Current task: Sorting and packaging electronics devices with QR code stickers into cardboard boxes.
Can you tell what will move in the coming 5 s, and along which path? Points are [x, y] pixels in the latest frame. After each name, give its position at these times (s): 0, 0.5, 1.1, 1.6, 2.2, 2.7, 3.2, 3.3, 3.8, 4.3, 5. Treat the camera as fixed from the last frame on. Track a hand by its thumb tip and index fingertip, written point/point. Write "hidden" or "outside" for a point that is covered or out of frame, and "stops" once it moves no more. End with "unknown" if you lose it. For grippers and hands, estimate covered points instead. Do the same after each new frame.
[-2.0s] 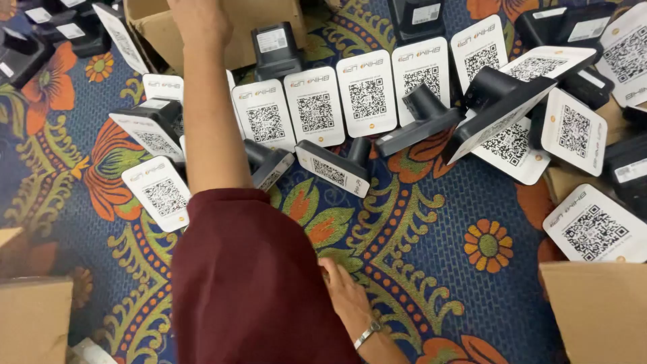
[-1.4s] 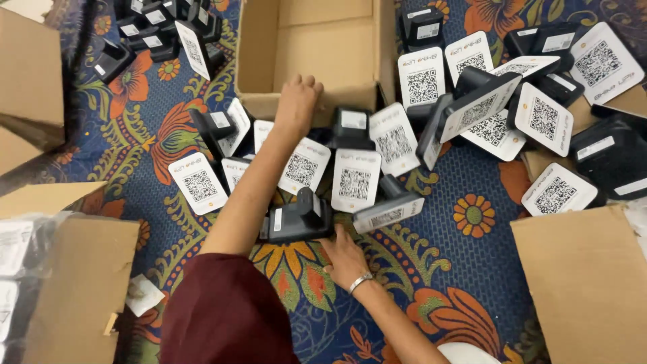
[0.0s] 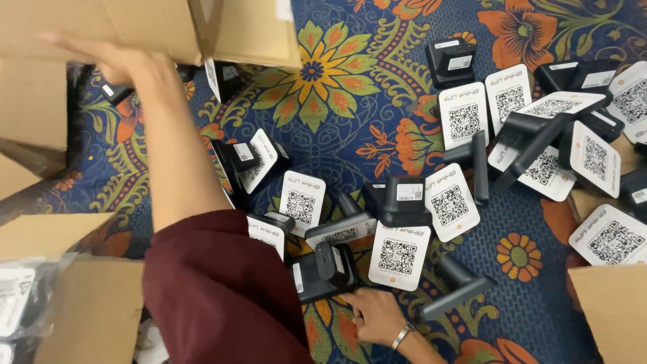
plain open cardboard box: hidden [160, 75] [211, 163] [227, 249] [8, 109] [122, 70] [167, 133] [209, 158] [307, 301] [225, 330] [462, 300]
right hand: [361, 320]/[342, 296] [361, 322]/[340, 299] [349, 319]/[330, 294] [344, 333]/[344, 318] [358, 338]/[344, 316] [361, 359]/[344, 339] [342, 353]/[335, 327] [335, 361]/[327, 320] [471, 349]/[442, 309] [369, 340]/[355, 312] outside

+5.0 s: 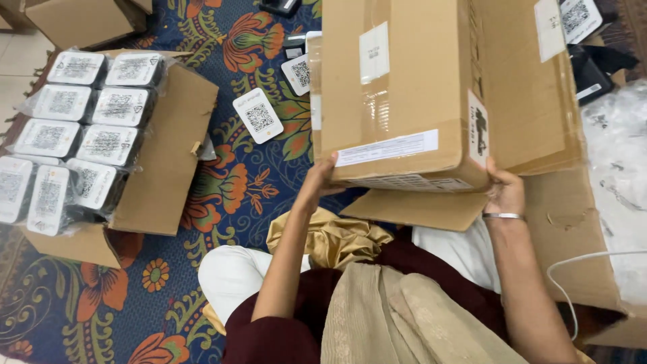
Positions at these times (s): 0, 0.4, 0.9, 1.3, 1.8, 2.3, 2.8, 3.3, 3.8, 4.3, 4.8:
plain open cardboard box: [409, 96] [400, 86] [262, 88] [315, 74] [430, 76] [297, 117] [301, 120] [219, 104] [266, 127] [244, 142] [229, 133]
QR code stand device: hidden hidden hidden hidden hidden hidden hidden [320, 52] [320, 52] [320, 52] [337, 28]
left hand: [329, 155]/[335, 160] [311, 150]/[313, 148] [195, 123]/[190, 120] [242, 108]/[240, 101] [331, 135]/[339, 135] [167, 146]/[163, 142] [253, 161]/[229, 142] [127, 87]/[109, 55] [202, 134]/[195, 127] [190, 139]/[177, 133] [341, 61]/[335, 42]
right hand: [490, 161]/[480, 154] [482, 151]/[471, 146] [334, 127]/[325, 126] [377, 138]/[373, 137] [415, 112]/[430, 83] [244, 237]/[251, 200] [372, 135]/[379, 129] [294, 137]/[298, 129] [321, 160]/[327, 152] [279, 180]/[297, 173] [353, 143]/[351, 138]

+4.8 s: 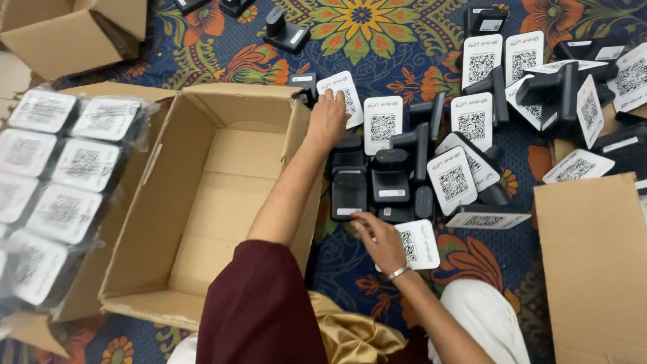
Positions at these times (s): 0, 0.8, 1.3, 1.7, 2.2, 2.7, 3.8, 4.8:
QR code stand device: [341, 98] [361, 196] stops
black stand device: [302, 88] [344, 75] [366, 137] [360, 144] [351, 156] stops
QR code stand device: [383, 124] [383, 124] [383, 124] [387, 125] [394, 143] stops
clear plastic bag: hidden hidden hidden hidden outside outside [344, 272] [365, 267]
left hand: [345, 119]/[338, 98] [349, 89]/[336, 82] [375, 154]/[364, 140] [395, 161]/[384, 142] [625, 291]/[621, 272] [546, 276]/[543, 250] [300, 266]/[310, 251] [300, 242]/[286, 236]
right hand: [357, 226]/[355, 216] [376, 217]/[371, 212] [390, 210]/[383, 205] [462, 192]/[456, 181] [632, 267]/outside outside [393, 246]/[392, 242] [439, 252]/[413, 231]

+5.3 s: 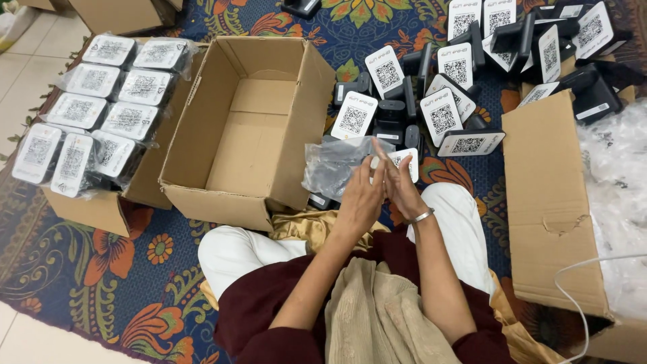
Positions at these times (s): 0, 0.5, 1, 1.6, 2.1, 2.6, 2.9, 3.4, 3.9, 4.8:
QR code stand device: [321, 197] [321, 197] [343, 178] [364, 184] [390, 160] [443, 126] [417, 139] [380, 162] [357, 168] [358, 189]
clear plastic bag: [339, 167] [306, 188] [308, 194] [322, 179] [346, 134] [358, 158] [370, 175] [350, 171] [342, 169] [357, 186]
left hand: [377, 189]/[379, 159] [294, 205]/[297, 198] [292, 201]/[291, 189] [305, 181]/[312, 168] [322, 137]/[332, 124] [333, 145]/[347, 126] [346, 154]/[367, 126] [333, 164]/[350, 129] [373, 188]/[389, 153] [352, 171]/[367, 152]
right hand: [412, 157]/[378, 140] [400, 165]/[388, 166] [366, 194]/[350, 197] [365, 174]/[374, 166] [411, 162]/[413, 154] [457, 148]/[437, 145] [443, 147]/[420, 147] [403, 156]/[393, 159] [383, 173]/[377, 171] [371, 172]/[366, 172]

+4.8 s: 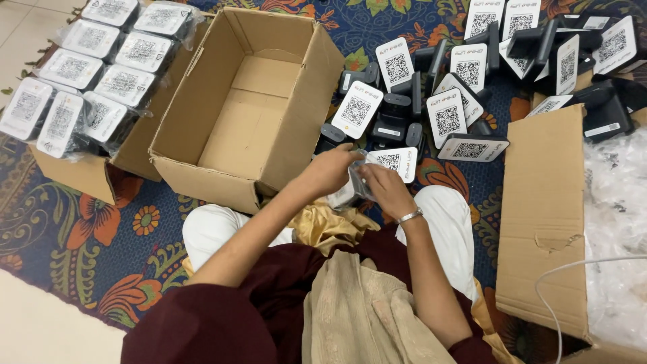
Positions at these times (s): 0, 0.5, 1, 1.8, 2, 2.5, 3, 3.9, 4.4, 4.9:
QR code stand device: [346, 189] [346, 183] [349, 182] [347, 194] [349, 196] [353, 205] [357, 207] [275, 173] [223, 126] [217, 166]
clear plastic bag: [347, 185] [350, 170] [350, 174] [346, 173] [349, 179] [353, 198] [357, 205] [262, 174] [215, 126] [208, 163]
left hand: [343, 168]/[361, 151] [347, 148]/[349, 144] [322, 178]/[322, 173] [331, 165]/[312, 140] [336, 159]/[335, 148] [353, 181]/[353, 177] [367, 202]/[359, 185] [289, 192]/[279, 175] [238, 133]/[231, 137] [258, 135]/[251, 121]
right hand: [362, 171]/[357, 171] [353, 182]/[353, 180] [370, 168]/[373, 166] [357, 174]/[374, 154] [364, 170]/[363, 163] [366, 176]/[367, 172] [384, 169]/[378, 172] [291, 173]/[291, 141] [252, 168]/[259, 169] [257, 167]/[264, 168]

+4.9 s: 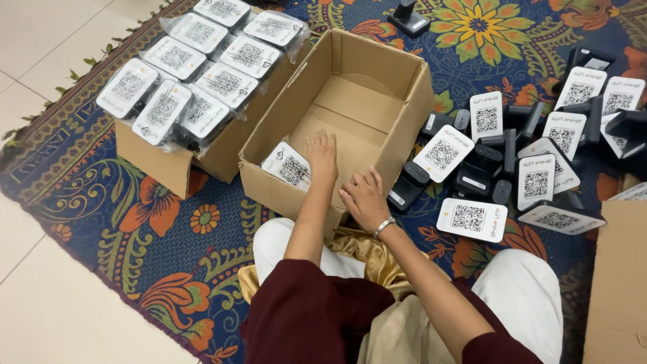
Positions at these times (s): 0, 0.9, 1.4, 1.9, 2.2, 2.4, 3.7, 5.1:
clear plastic bag: hidden hidden hidden outside outside outside [395, 216] [425, 212]
left hand: [326, 150]/[321, 135] [356, 135]/[356, 122] [646, 266]/outside outside outside [623, 323]/[615, 280] [365, 202]/[365, 206] [370, 175]/[362, 177]
right hand: [341, 191]/[345, 193] [350, 200]/[347, 198] outside outside outside outside [466, 219]/[440, 219] [491, 228]/[490, 199]

